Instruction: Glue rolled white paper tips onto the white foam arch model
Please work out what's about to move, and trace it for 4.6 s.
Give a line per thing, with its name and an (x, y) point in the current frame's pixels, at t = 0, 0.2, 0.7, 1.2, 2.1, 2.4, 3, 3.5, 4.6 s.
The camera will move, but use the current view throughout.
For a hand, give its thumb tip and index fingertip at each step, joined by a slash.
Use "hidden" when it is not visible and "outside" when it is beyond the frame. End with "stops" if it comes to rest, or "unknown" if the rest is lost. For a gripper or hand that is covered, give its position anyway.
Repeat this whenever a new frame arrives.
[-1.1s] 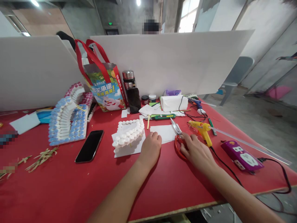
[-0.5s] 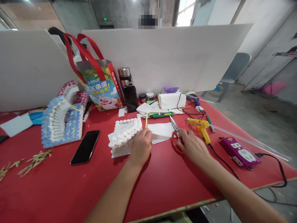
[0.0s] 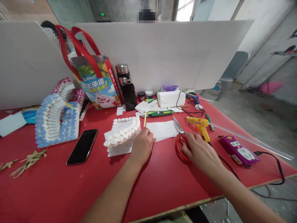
scissors with red and yellow handles: (181, 135) (186, 140) (182, 141) stops
single white paper sheet: hidden hidden hidden hidden (163, 124) (159, 128) (173, 111) (159, 137) (161, 127)
left hand: (154, 138)/(153, 141) (158, 141)/(155, 143) (146, 136)/(154, 130) (147, 133)/(154, 126) (162, 138)/(150, 119) (164, 139)/(160, 124) (158, 149)/(166, 134) (150, 127)/(154, 126) (149, 127)/(150, 125)
right hand: (186, 143)/(187, 140) (188, 147)/(189, 144) (175, 137)/(175, 139) (160, 137)/(160, 137) (168, 122)/(170, 121) (162, 131)/(161, 129) (182, 109)/(178, 107) (167, 116)/(164, 128) (169, 124)/(166, 116)

